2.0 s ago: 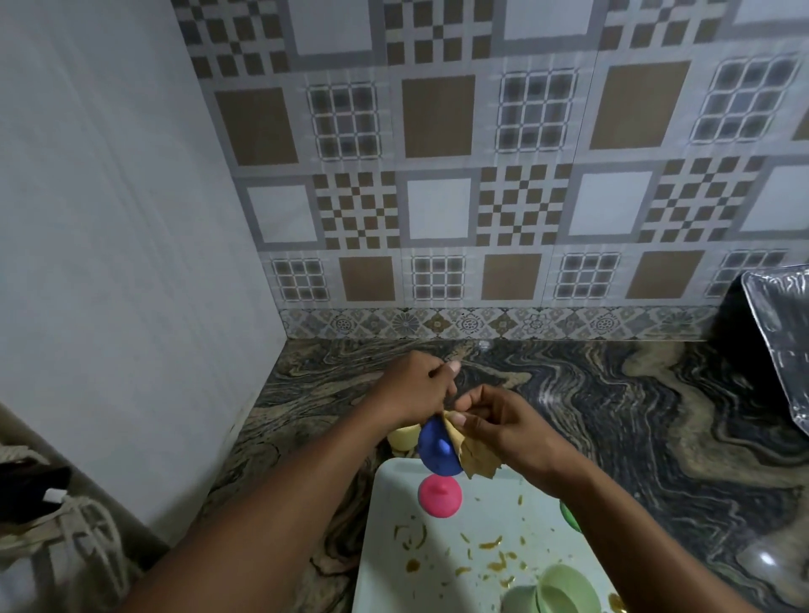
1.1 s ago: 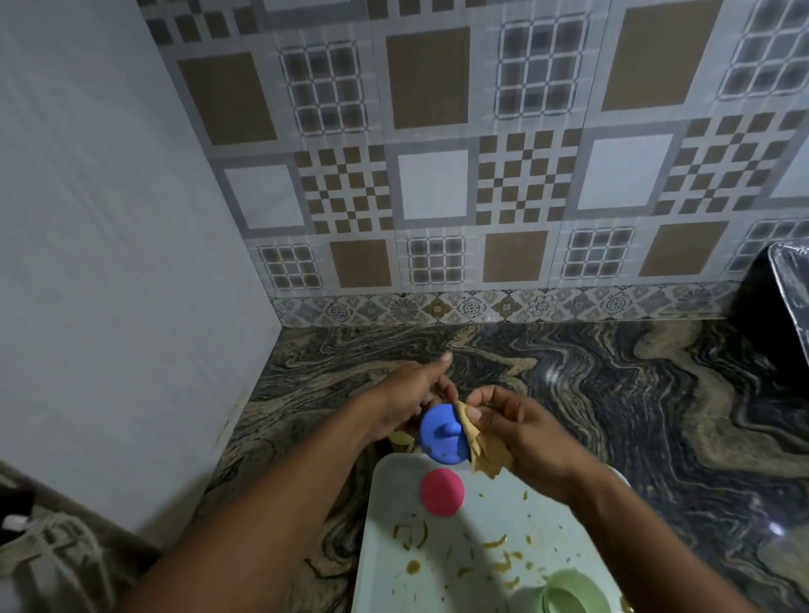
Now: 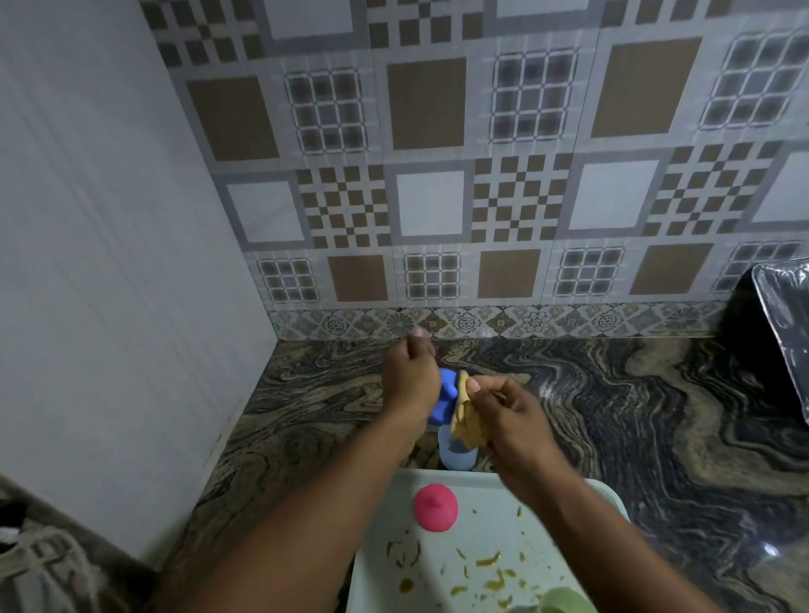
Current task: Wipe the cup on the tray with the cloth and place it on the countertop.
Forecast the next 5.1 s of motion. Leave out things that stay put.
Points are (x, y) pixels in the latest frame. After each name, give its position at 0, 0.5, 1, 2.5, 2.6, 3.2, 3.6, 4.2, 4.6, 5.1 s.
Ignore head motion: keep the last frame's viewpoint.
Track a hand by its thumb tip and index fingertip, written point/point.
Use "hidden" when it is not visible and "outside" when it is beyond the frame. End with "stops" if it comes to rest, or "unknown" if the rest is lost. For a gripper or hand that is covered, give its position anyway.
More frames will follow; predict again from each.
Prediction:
yellow cloth: (466, 418) (457, 420) (462, 425) (485, 397) (482, 403) (523, 431) (520, 439) (587, 476) (622, 527) (678, 530)
blue lid: (446, 396) (450, 384) (454, 396) (465, 375) (462, 380) (469, 434) (466, 436) (478, 439) (464, 445) (464, 445)
translucent green cup: (564, 602) (564, 602) (564, 602) (564, 602) (564, 602) (564, 602) (564, 602) (564, 602) outside (579, 552)
left hand: (420, 326)/(438, 360) (396, 330)/(422, 350) (414, 337)/(435, 371) (466, 377)/(463, 357) (463, 383)/(462, 364) (463, 428)/(460, 422) (462, 429)/(458, 426) (489, 443)/(485, 425) outside (571, 534)/(562, 539)
right hand: (470, 385)/(465, 391) (472, 394)/(470, 396) (476, 399)/(470, 405) (497, 365)/(495, 370) (493, 373)/(491, 378) (537, 390)/(515, 406) (527, 398)/(514, 419) (619, 454)/(590, 448) (645, 501)/(614, 495) (692, 518)/(654, 494)

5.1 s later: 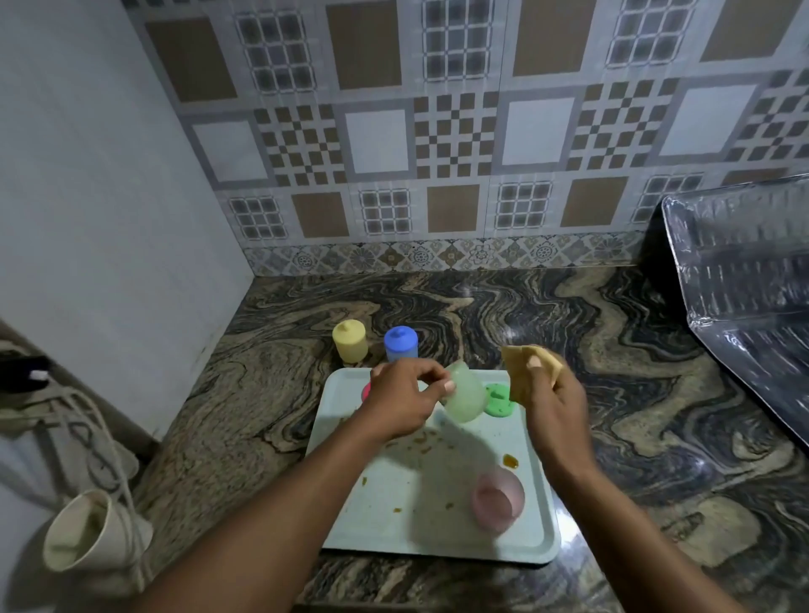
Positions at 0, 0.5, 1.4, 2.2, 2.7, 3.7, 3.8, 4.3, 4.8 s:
yellow cloth: (526, 369) (457, 388) (455, 352) (471, 301) (467, 288) (466, 292) (467, 294) (501, 333) (511, 347)
translucent green cup: (463, 393) (448, 355) (442, 316) (437, 283) (433, 300) (429, 304) (434, 310) (446, 323) (448, 333)
left hand: (456, 380)/(452, 386) (434, 327)/(446, 325) (441, 296)/(452, 297) (444, 293)/(427, 268) (445, 325)/(441, 284) (447, 333)/(437, 288) (436, 341)/(443, 296) (446, 347)/(458, 310) (449, 356)/(468, 319)
right hand: (533, 358)/(516, 349) (463, 335)/(426, 346) (463, 304)/(430, 312) (481, 278)/(456, 276) (468, 278)/(447, 290) (465, 283)/(446, 297) (465, 288)/(447, 303) (517, 303)/(490, 325) (516, 319)/(507, 337)

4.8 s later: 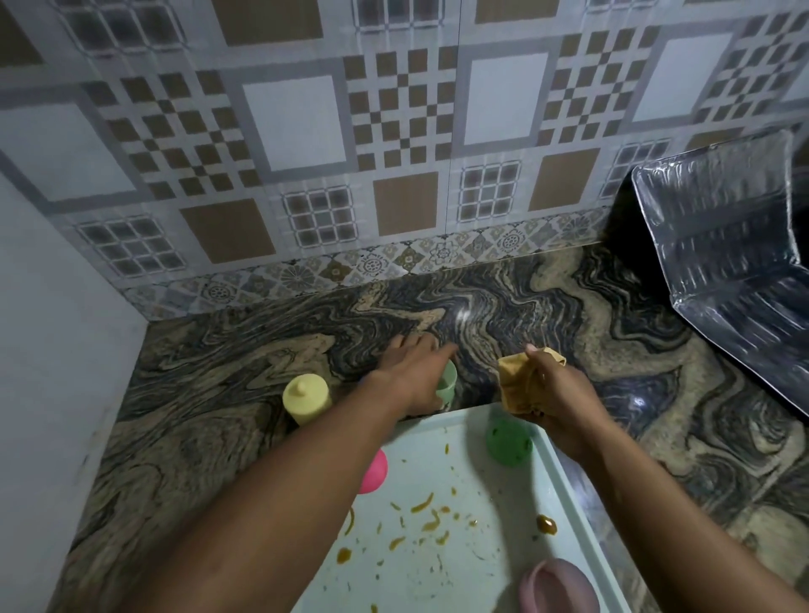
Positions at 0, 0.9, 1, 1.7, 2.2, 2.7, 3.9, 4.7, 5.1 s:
yellow cloth: (522, 382) (557, 447) (556, 440) (526, 410) (493, 419) (490, 428) (475, 393) (471, 393) (468, 380)
green lid: (508, 441) (514, 443) (514, 444) (476, 381) (464, 414) (458, 426) (449, 391) (440, 387) (441, 367)
left hand: (443, 401)/(455, 346) (515, 435)/(504, 422) (516, 428)/(503, 419) (471, 382)/(459, 376) (442, 336)/(448, 361) (471, 348)/(471, 386) (441, 303)/(454, 344) (428, 309)/(443, 353) (421, 310)/(435, 338)
right hand: (525, 348)/(511, 365) (565, 441)/(546, 443) (561, 436)/(545, 429) (546, 376)/(507, 386) (485, 391)/(480, 386) (473, 393)/(474, 395) (472, 363)/(466, 365) (465, 362)/(463, 368) (474, 355)/(469, 358)

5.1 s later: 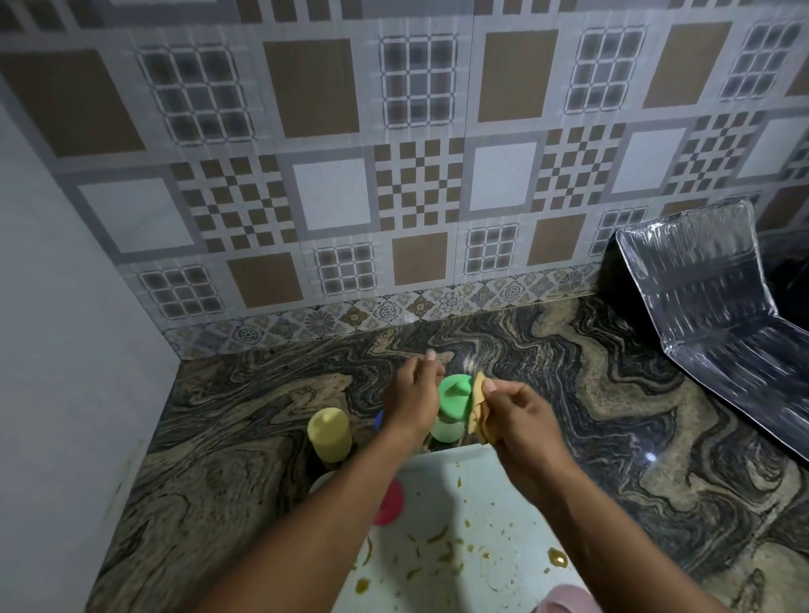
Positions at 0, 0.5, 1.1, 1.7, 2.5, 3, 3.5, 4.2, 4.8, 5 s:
yellow cloth: (479, 409) (484, 409) (513, 419) (508, 429) (578, 478) (618, 535) (592, 460) (557, 469) (562, 413) (546, 466)
green lid: (455, 397) (456, 401) (451, 394) (454, 401) (464, 423) stops
translucent pink cup: (568, 600) (568, 600) (568, 600) (568, 600) (568, 600) (562, 603) (557, 493) (535, 437) (533, 417) (531, 426)
left hand: (437, 347)/(449, 372) (456, 386)/(457, 381) (451, 391)/(446, 384) (452, 400)/(447, 393) (532, 478)/(521, 467) (566, 565)/(551, 557) (570, 456)/(562, 462) (537, 407)/(546, 408) (546, 393)/(555, 398) (532, 396)/(542, 399)
right hand: (484, 386)/(480, 390) (490, 387)/(486, 392) (513, 376)/(506, 403) (507, 394)/(501, 410) (597, 454)/(580, 461) (631, 503)/(613, 518) (601, 451)/(552, 460) (546, 409)/(505, 417) (561, 380)/(519, 392) (541, 396)/(497, 410)

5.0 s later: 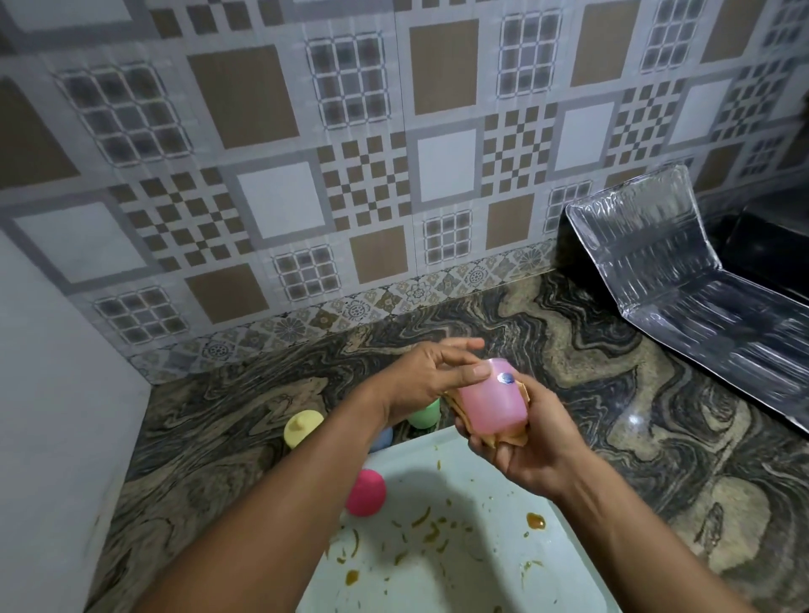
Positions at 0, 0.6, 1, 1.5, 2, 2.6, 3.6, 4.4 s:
yellow cloth: (508, 434) (514, 351) (507, 377) (509, 348) (506, 341) (507, 334) (512, 339) (507, 347)
translucent pink cup: (492, 398) (490, 377) (474, 367) (473, 365) (471, 366) (474, 363) (474, 366) (480, 374)
left hand: (487, 370)/(497, 371) (484, 370)/(478, 380) (494, 377)/(464, 307) (499, 392)/(483, 329) (485, 387)/(472, 332) (485, 391)/(468, 325) (488, 394)/(467, 324) (466, 402)/(483, 349)
right hand: (497, 369)/(458, 388) (511, 337)/(480, 356) (504, 350)/(480, 349) (503, 342)/(482, 346) (498, 340)/(473, 348) (502, 329)/(475, 346) (505, 328)/(480, 353) (501, 342)/(471, 357)

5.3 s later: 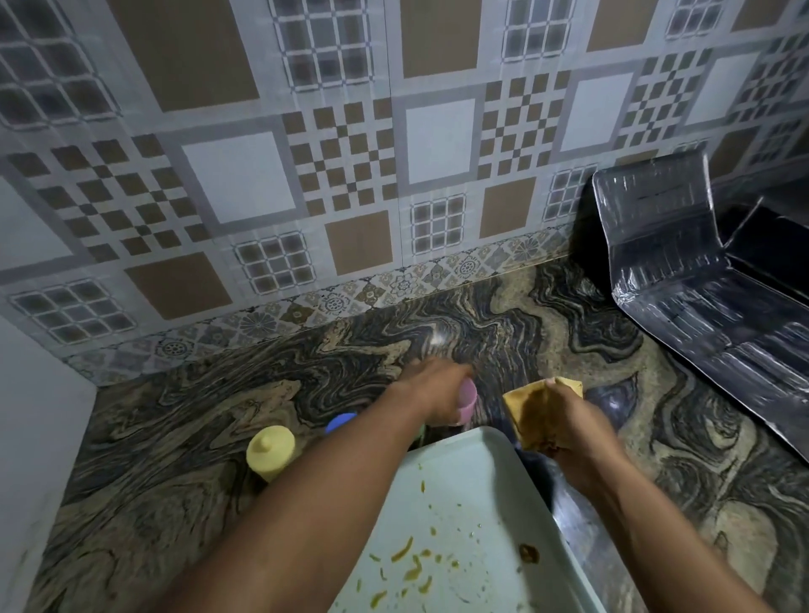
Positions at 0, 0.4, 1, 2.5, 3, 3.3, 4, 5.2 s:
yellow cloth: (538, 409) (521, 412) (422, 505) (434, 451) (462, 465) (482, 469) (476, 453) (469, 459)
bright pink lid: hidden hidden (326, 560) (417, 485) (446, 508) (477, 515) (478, 507) (463, 493)
left hand: (458, 416)/(469, 375) (461, 408)/(463, 361) (337, 512)/(334, 489) (402, 423)/(393, 432) (417, 418)/(411, 426) (449, 433)/(448, 413) (449, 427)/(450, 402) (426, 357)/(446, 407)
right hand: (543, 382)/(532, 398) (530, 397)/(518, 399) (426, 495)/(409, 507) (435, 411)/(416, 425) (434, 418)/(434, 421) (457, 421)/(459, 421) (456, 422)/(463, 414) (455, 423)/(465, 426)

